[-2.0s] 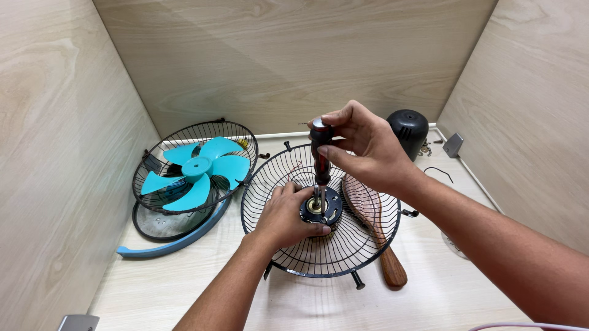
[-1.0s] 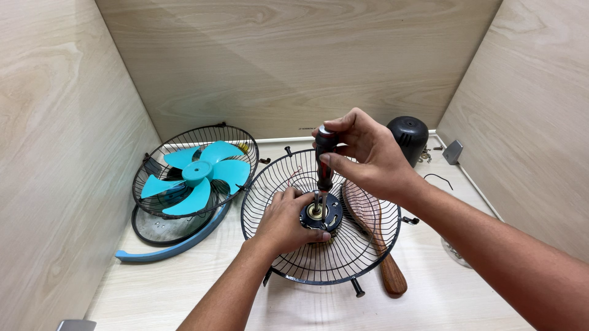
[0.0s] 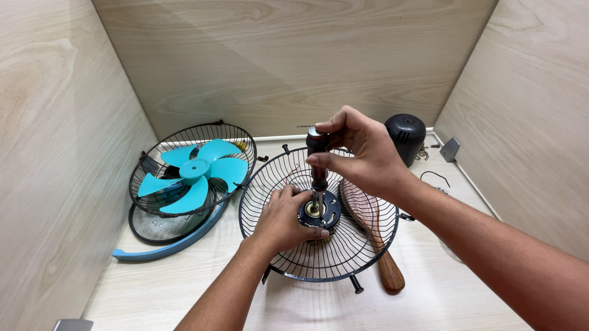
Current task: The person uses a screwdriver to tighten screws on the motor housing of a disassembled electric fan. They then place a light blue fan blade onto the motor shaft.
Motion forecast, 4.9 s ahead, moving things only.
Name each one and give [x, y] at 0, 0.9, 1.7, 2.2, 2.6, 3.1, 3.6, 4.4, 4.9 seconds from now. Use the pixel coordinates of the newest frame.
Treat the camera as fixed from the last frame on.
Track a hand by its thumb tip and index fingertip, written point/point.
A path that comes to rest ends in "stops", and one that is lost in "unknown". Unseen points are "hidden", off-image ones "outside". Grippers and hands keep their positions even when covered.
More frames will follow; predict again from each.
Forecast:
left hand: [330, 245]/[311, 199] [329, 244]/[312, 197] [331, 242]/[312, 197] [331, 242]/[312, 196] [330, 243]/[312, 198] [331, 243]/[312, 199] [331, 243]/[312, 197] [330, 242]/[311, 193] [329, 242]/[297, 174]
right hand: [310, 161]/[320, 135] [314, 159]/[321, 131] [306, 157]/[331, 129] [312, 159]/[328, 133] [319, 157]/[320, 130] [322, 154]/[323, 138] [309, 156]/[319, 135] [317, 158]/[313, 133] [318, 161]/[313, 133]

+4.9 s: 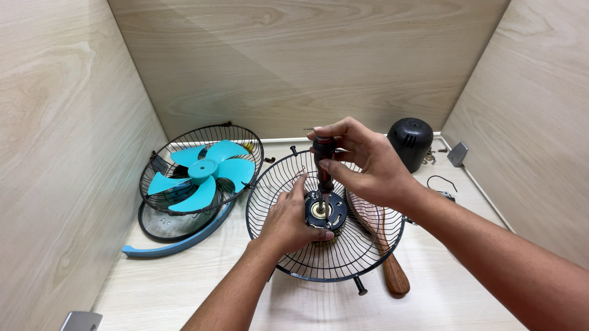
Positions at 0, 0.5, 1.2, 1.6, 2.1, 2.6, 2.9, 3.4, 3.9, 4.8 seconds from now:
black and red screwdriver: [325, 177] [329, 174] [328, 175] [348, 123] [337, 139] [332, 140] [325, 143] stops
left hand: [333, 244]/[302, 177] [333, 244]/[300, 175] [331, 246]/[301, 182] [332, 245]/[304, 189] [332, 246]/[311, 191] [333, 245]/[312, 191] [332, 245]/[311, 190] [333, 244]/[309, 194] stops
right hand: [324, 164]/[319, 137] [316, 172]/[321, 133] [316, 173]/[327, 133] [348, 114]/[372, 70] [334, 128]/[348, 88] [322, 131]/[337, 90] [318, 127]/[332, 94] [317, 133]/[337, 105] [321, 126]/[335, 102] [318, 130]/[327, 101]

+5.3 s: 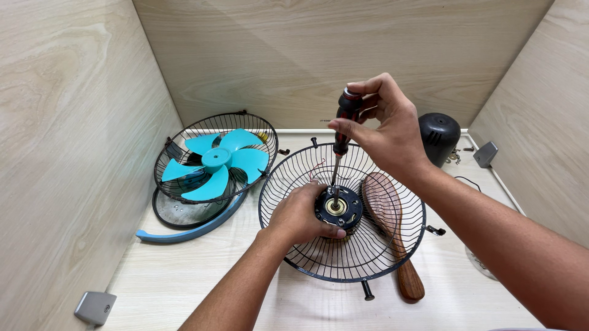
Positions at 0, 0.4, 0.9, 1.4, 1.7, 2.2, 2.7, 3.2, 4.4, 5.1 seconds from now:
right hand: [334, 126]/[350, 94] [336, 125]/[349, 91] [333, 127]/[349, 90] [342, 117]/[358, 89] [335, 124]/[353, 92] [336, 121]/[352, 93] [336, 127]/[357, 94] [341, 116]/[355, 88] [336, 123]/[359, 95] [336, 117]/[352, 97]

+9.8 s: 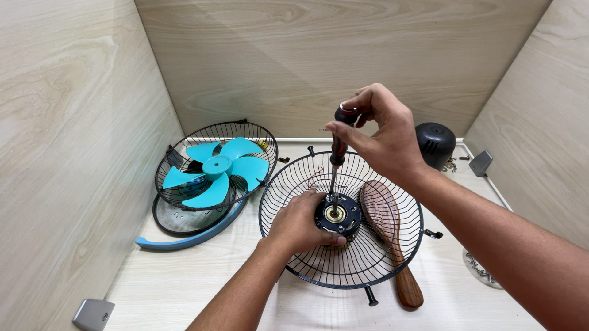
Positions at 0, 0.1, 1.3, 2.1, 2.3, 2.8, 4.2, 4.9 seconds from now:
left hand: [347, 248]/[322, 195] [346, 248]/[321, 197] [341, 144]/[340, 132] [346, 146]/[338, 138] [337, 140]/[337, 132] [346, 144]/[340, 129] [352, 146]/[346, 132] [344, 144]/[341, 128]

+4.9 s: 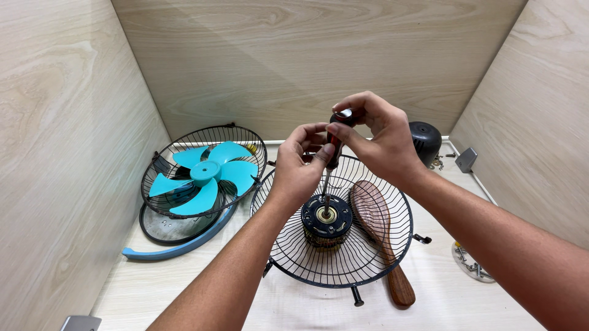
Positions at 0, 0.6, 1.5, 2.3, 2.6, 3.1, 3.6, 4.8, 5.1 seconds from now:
left hand: [332, 146]/[329, 130] [330, 142]/[326, 128] [333, 143]/[333, 133] [343, 155]/[330, 137] [336, 150]/[334, 139] [338, 156]/[334, 144] [339, 156]/[334, 148] [337, 156]/[333, 146] [338, 157]/[328, 145]

